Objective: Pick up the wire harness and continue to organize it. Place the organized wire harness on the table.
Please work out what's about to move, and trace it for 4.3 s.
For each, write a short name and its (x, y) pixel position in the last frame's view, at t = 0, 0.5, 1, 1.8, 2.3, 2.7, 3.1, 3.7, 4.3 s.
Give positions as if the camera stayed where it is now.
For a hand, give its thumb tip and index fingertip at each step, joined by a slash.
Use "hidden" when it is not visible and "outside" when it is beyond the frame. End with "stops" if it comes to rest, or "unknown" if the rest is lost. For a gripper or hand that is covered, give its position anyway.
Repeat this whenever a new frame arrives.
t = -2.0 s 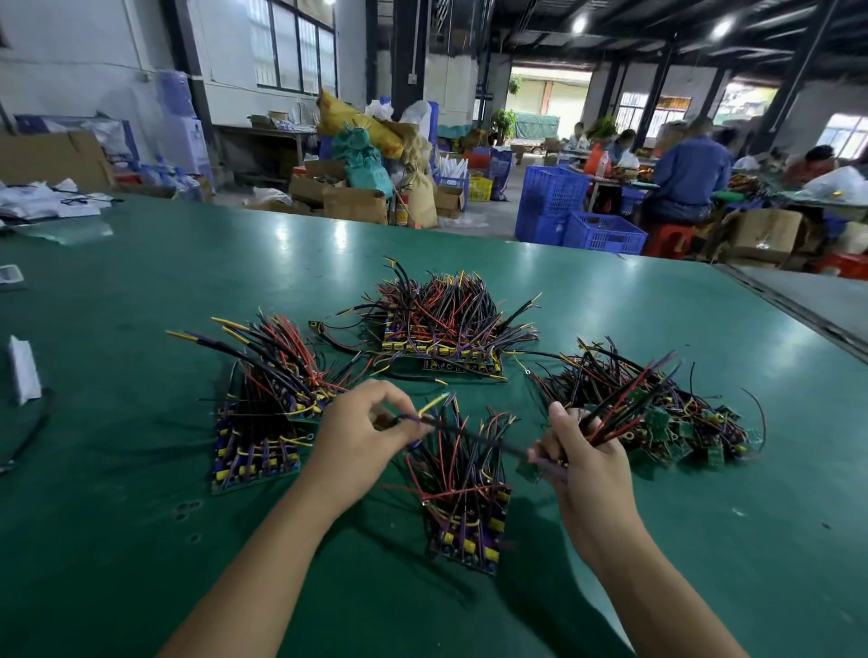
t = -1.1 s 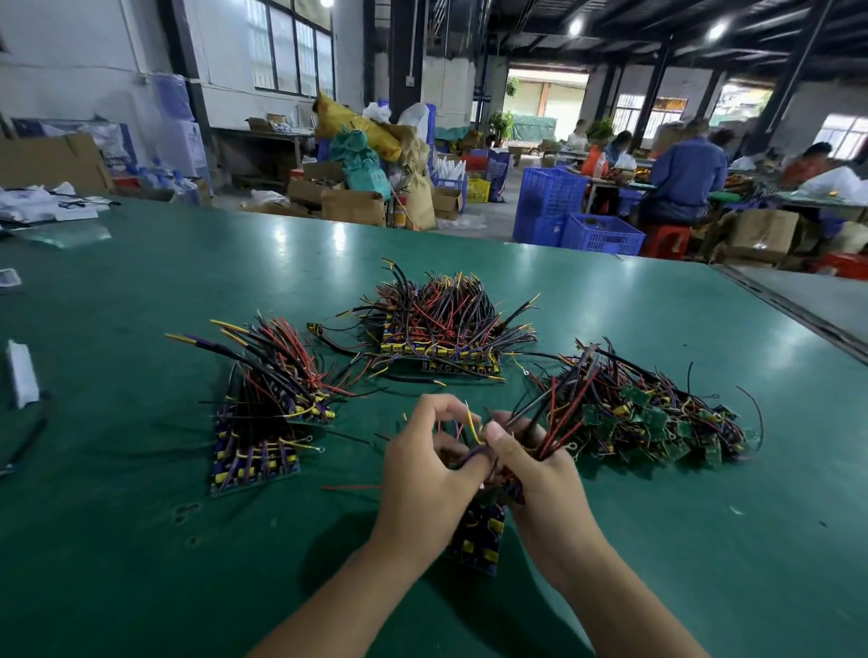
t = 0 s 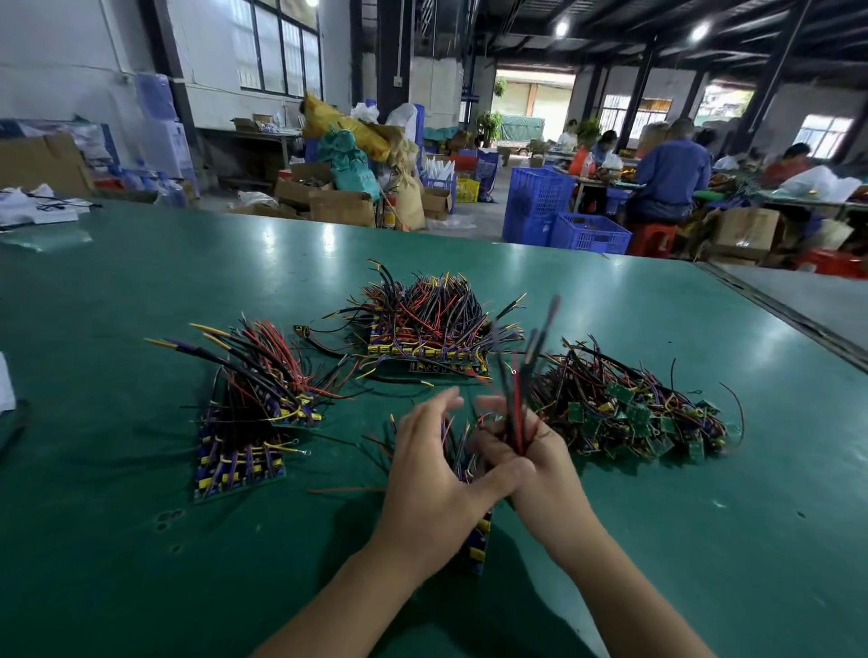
bunch of small wired circuit boards: (513, 431) (442, 423) (433, 421) (649, 338) (613, 386) hidden hidden hidden hidden
circuit board panel with red and black wires: (472, 529) (472, 529) (472, 529) (472, 529) (472, 529) (472, 529) (472, 529) (463, 510) (504, 475)
left hand: (526, 464)/(469, 388) (463, 405)/(463, 407) (422, 380)/(429, 379) (461, 414)/(453, 384) (458, 425)/(454, 400) (442, 436)/(428, 440) (388, 435)/(388, 438) (423, 446)/(420, 457) (391, 410)/(373, 411)
right hand: (483, 435)/(473, 406) (444, 469)/(461, 373) (435, 453)/(436, 398) (634, 335)/(650, 320) (601, 361)/(622, 398) (589, 361)/(600, 366) (446, 477)/(463, 439) (437, 588)/(450, 436) (480, 518)/(515, 398)

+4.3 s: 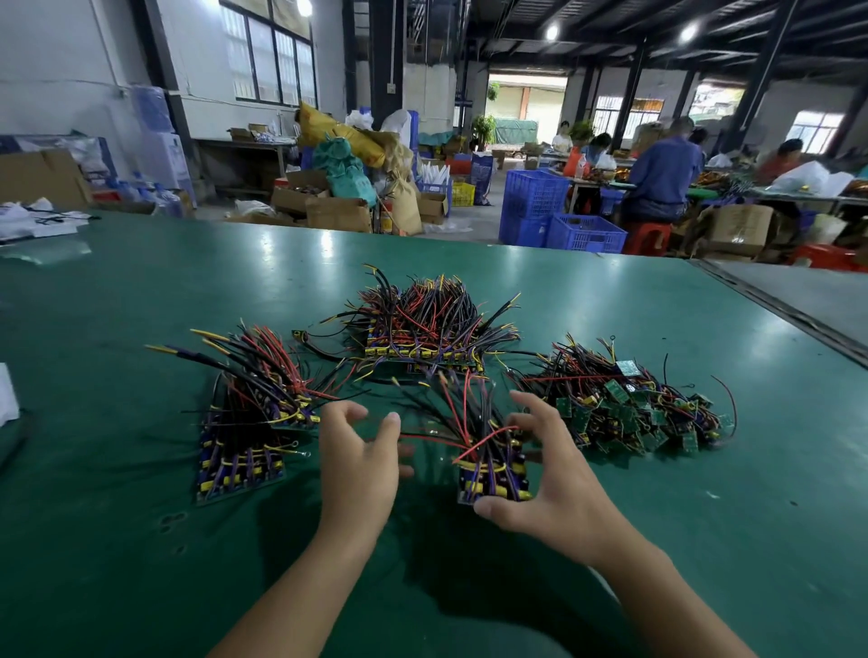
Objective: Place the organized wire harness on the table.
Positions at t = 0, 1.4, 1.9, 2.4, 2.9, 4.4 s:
circuit board panel with red and black wires: (488, 459) (473, 437) (473, 437) (490, 446) (491, 453) (457, 516)
left hand: (388, 410)/(370, 411) (455, 433)/(464, 433) (448, 436)/(471, 436) (464, 446)/(474, 442) (487, 462)/(489, 462) (434, 405)/(421, 404)
right hand: (476, 511)/(508, 393) (496, 427)/(484, 425) (495, 452)/(489, 441) (496, 439)/(489, 431) (490, 450)/(492, 432) (452, 503)/(488, 463)

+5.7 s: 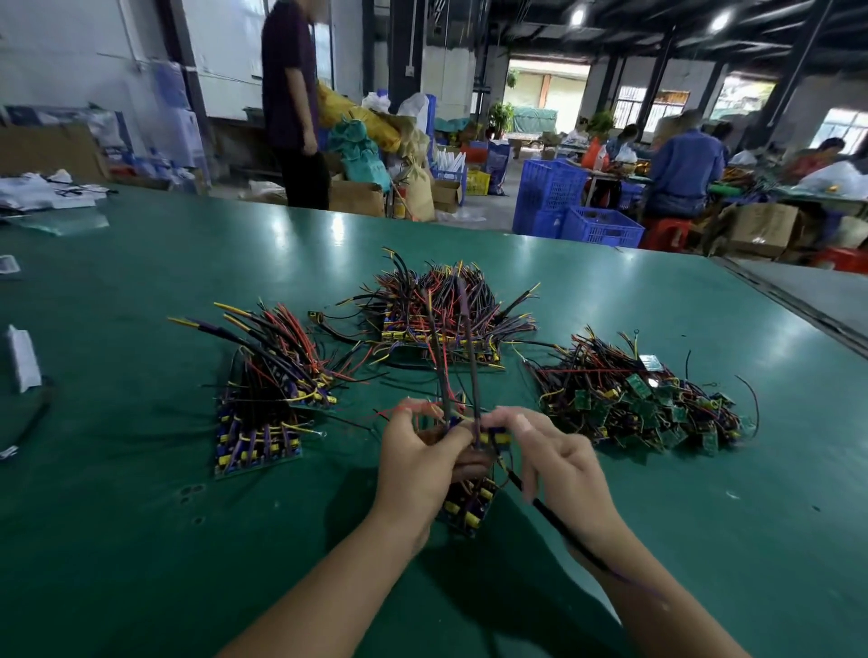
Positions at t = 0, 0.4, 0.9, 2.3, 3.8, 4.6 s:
bunch of small wired circuit boards: (468, 427) (481, 432) (468, 421) (494, 441) (499, 434) (500, 444)
left hand: (465, 425)/(440, 408) (493, 442)/(465, 418) (473, 427)/(473, 430) (520, 441)/(520, 445) (498, 428)/(492, 423) (505, 426)/(519, 459)
right hand: (514, 419)/(506, 488) (508, 414)/(512, 436) (506, 423)/(544, 428) (542, 393)/(530, 459) (514, 428)/(491, 447) (508, 422)/(512, 480)

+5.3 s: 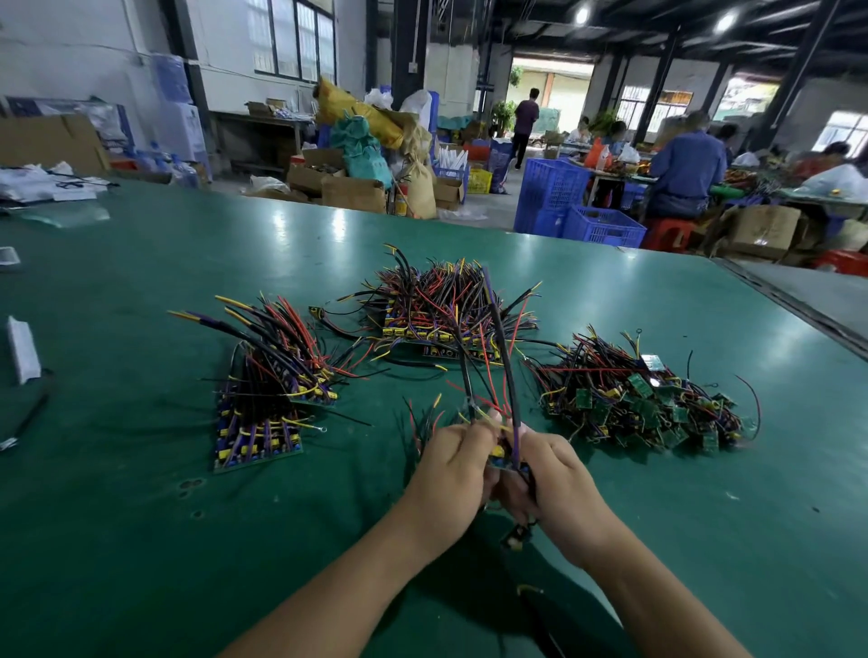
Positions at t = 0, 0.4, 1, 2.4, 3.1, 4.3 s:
bunch of small wired circuit boards: (505, 445) (505, 435) (504, 434) (592, 415) (670, 410) (506, 429)
left hand: (496, 411)/(515, 479) (485, 398)/(501, 466) (499, 446)/(511, 430) (508, 541)/(544, 502) (459, 407)/(483, 420) (475, 404)/(479, 396)
right hand: (505, 426)/(514, 501) (512, 411)/(510, 493) (513, 424)/(477, 443) (627, 375)/(608, 389) (719, 368)/(704, 385) (488, 422)/(486, 442)

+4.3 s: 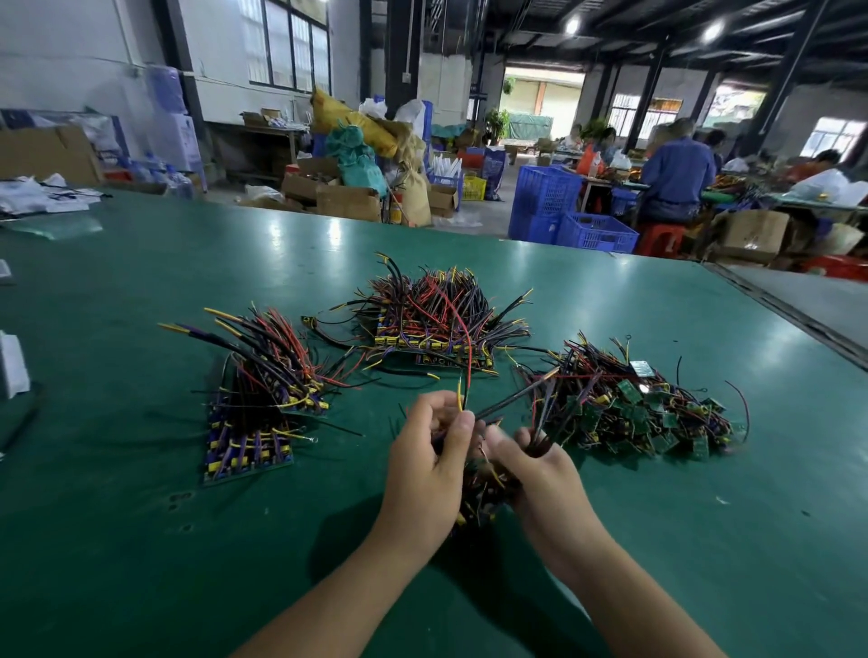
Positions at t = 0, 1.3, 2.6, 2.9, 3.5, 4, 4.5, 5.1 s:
bunch of small wired circuit boards: (495, 437) (550, 436) (422, 448) (429, 444) (453, 427) (447, 422) (439, 446) (473, 426)
left hand: (464, 413)/(468, 405) (483, 410)/(478, 405) (376, 367)/(394, 389) (369, 359)/(405, 386) (468, 419)/(445, 373) (464, 419)/(435, 392) (445, 405)/(442, 413) (418, 378)/(422, 405)
right hand: (477, 430)/(475, 450) (520, 410)/(514, 412) (428, 487)/(430, 443) (433, 470)/(434, 441) (462, 445)/(453, 425) (473, 430)/(457, 406) (434, 476)/(444, 435) (467, 446)/(466, 413)

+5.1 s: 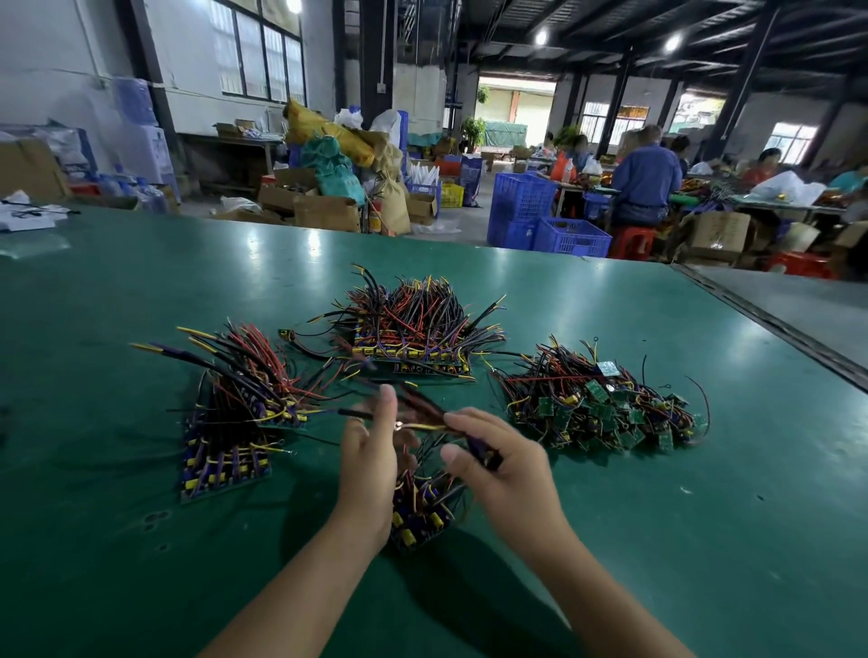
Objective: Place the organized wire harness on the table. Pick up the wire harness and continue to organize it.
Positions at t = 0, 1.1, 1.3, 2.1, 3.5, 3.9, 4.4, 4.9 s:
circuit board panel with red and black wires: (425, 502) (425, 502) (425, 502) (420, 455) (432, 437) (440, 452) (446, 459) (434, 465)
left hand: (390, 388)/(397, 413) (378, 434)/(385, 433) (384, 442)/(382, 447) (431, 466)/(406, 446) (442, 440)/(436, 420) (452, 446)/(448, 440) (454, 456)/(457, 448) (449, 458)/(456, 450)
right hand: (440, 451)/(438, 419) (529, 374)/(544, 355) (456, 430)/(489, 469) (436, 482)/(441, 456) (461, 440)/(454, 449) (453, 440)/(450, 451) (467, 446)/(449, 448) (467, 443)/(440, 443)

